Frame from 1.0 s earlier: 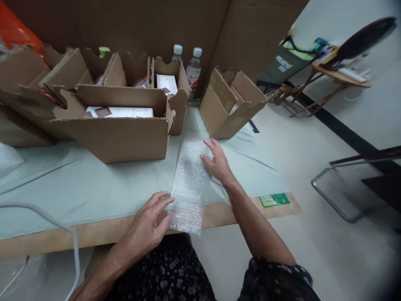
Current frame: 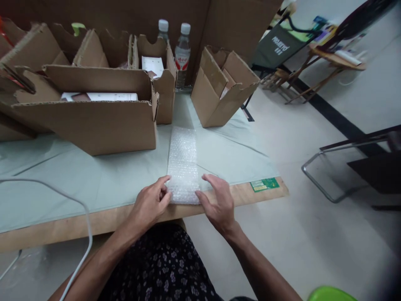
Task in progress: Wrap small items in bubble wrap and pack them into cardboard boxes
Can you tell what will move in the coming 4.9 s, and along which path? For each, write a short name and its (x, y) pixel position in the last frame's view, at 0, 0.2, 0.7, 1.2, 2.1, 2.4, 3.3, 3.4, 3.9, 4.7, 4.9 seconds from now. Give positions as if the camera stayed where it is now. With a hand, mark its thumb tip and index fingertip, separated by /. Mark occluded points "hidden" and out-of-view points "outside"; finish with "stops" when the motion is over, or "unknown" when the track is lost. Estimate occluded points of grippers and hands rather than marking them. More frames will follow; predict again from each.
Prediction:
long bubble wrap strip: (184, 167) (182, 165) (179, 166) (181, 169) (181, 171) (180, 176) (164, 176) (164, 122) (145, 93) (142, 95) (160, 123)
cardboard box holding a white carton: (100, 114) (100, 114) (100, 114) (100, 114) (100, 114) (100, 114) (100, 114) (100, 114) (100, 114) (106, 115) (115, 137)
left hand: (169, 191)/(173, 178) (166, 191)/(171, 174) (168, 193)/(175, 184) (170, 194)/(175, 183) (170, 184)/(171, 170) (168, 176)/(168, 166) (152, 190)/(156, 171) (138, 180)/(141, 163) (135, 181)/(141, 173) (84, 132)/(60, 116) (94, 172)/(79, 155)
right hand: (198, 191)/(197, 177) (192, 205)/(186, 196) (195, 192)/(188, 184) (192, 192)/(185, 186) (189, 191)/(185, 182) (186, 189)/(185, 177) (172, 167)/(169, 156) (167, 117)/(169, 97) (143, 84)/(148, 79) (148, 127)/(153, 107) (149, 154)/(151, 133)

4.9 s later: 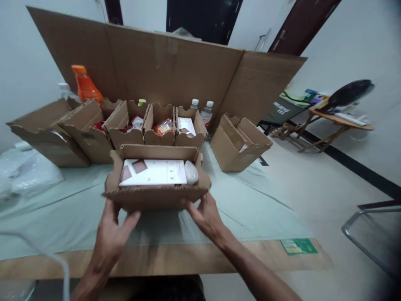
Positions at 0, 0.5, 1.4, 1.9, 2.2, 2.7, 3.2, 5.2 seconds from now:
long bubble wrap strip: (191, 172) (196, 183) (272, 209) hidden hidden hidden hidden hidden
cardboard box holding a white carton: (157, 181) (154, 189) (238, 202) (222, 162) (218, 148) (215, 139) stops
cardboard box holding a white carton: (189, 129) (189, 129) (189, 129) (189, 129) (189, 129) (189, 129) (188, 139) (153, 162)
left hand: (133, 209)/(122, 190) (131, 215)/(116, 190) (172, 223)/(168, 202) (172, 230)/(177, 218) (172, 233)/(177, 221) (172, 234)/(179, 221) (166, 227)/(171, 217) (132, 186)/(118, 168)
right hand: (180, 198)/(183, 179) (183, 209)/(188, 186) (249, 230)/(291, 211) (213, 179)/(252, 172) (205, 162)/(234, 156) (205, 176)/(209, 163) (190, 145)/(187, 143) (157, 172)/(163, 150)

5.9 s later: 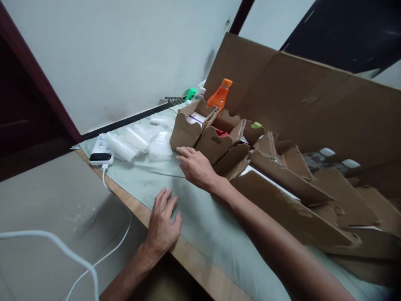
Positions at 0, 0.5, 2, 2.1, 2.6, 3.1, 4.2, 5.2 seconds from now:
cardboard box holding a white carton: (285, 205) (285, 205) (285, 205) (285, 205) (285, 205) (285, 205) (285, 205) (244, 192)
long bubble wrap strip: hidden hidden (176, 146) (183, 153) (193, 211) (212, 256) outside outside
small bubble wrap piece: hidden hidden (156, 205) (158, 206) (158, 199) (175, 161) (197, 181) (197, 181)
left hand: (176, 209)/(180, 197) (176, 210)/(182, 199) (148, 201)/(141, 190) (149, 201)/(142, 190) (145, 189)/(136, 176) (166, 160)/(159, 136) (305, 298)/outside (225, 202)/(218, 176)
right hand: (181, 164)/(176, 163) (163, 135)/(154, 127) (191, 164)/(189, 155) (203, 170)/(201, 163) (247, 251)/(246, 244) outside unknown

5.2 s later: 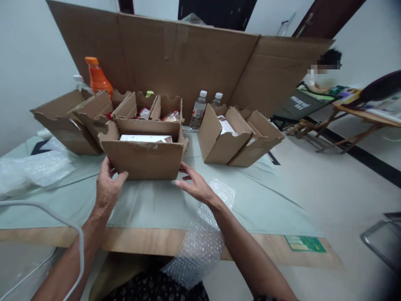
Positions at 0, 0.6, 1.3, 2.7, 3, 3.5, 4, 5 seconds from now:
long bubble wrap strip: (202, 236) (206, 224) (208, 248) (200, 215) (199, 213) (200, 206) (199, 208) (200, 189)
left hand: (126, 169)/(111, 152) (157, 246)/(178, 233) (182, 255)/(202, 242) (188, 242)/(196, 237) (188, 232)/(193, 224) (187, 215)/(192, 208) (188, 213)/(190, 203) (162, 214)/(159, 198)
right hand: (174, 182)/(174, 162) (204, 287)/(193, 259) outside/(198, 291) (215, 252)/(211, 242) (209, 253)/(206, 243) (210, 228)/(209, 214) (207, 224)/(205, 209) (213, 193)/(208, 181)

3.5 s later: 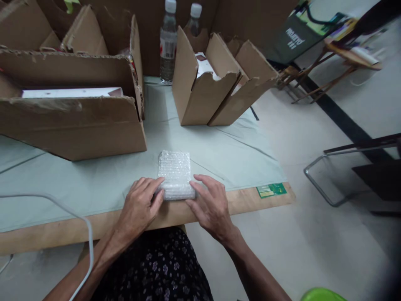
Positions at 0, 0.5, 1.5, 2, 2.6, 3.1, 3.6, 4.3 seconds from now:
cardboard box holding a white carton: (78, 110) (78, 110) (78, 110) (78, 110) (78, 110) (78, 110) (71, 119) (110, 148)
long bubble wrap strip: (175, 176) (174, 178) (156, 164) (120, 70) (118, 80) (106, 89) (120, 93) (174, 133)
left hand: (162, 188)/(166, 180) (162, 185)/(164, 174) (122, 198)/(120, 177) (117, 197)/(124, 191) (116, 197)/(124, 192) (102, 197)/(107, 187) (56, 141)/(26, 121) (87, 185)/(58, 158)
right hand: (187, 197)/(185, 183) (184, 193)/(182, 179) (178, 167)/(172, 149) (116, 51)/(121, 55) (120, 77)/(124, 82) (111, 72)/(116, 81) (121, 130)/(125, 109) (161, 166)/(165, 147)

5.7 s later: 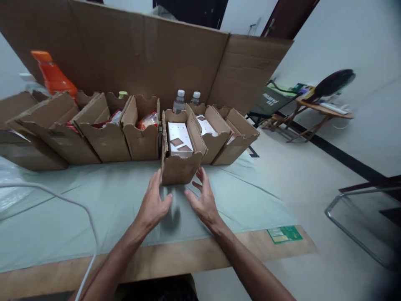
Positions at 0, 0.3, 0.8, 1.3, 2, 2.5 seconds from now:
cardboard box holding a white carton: (182, 149) (181, 144) (177, 135) stops
cardboard box holding a red snack bag: (142, 130) (142, 130) (142, 130) (156, 161) (178, 211) (109, 189)
left hand: (171, 194)/(162, 169) (169, 189)/(165, 170) (164, 201)/(166, 184) (109, 228)/(112, 218) (110, 239)/(95, 208) (95, 218)/(70, 204)
right hand: (187, 190)/(200, 167) (180, 193)/(176, 176) (180, 189)/(174, 181) unknown

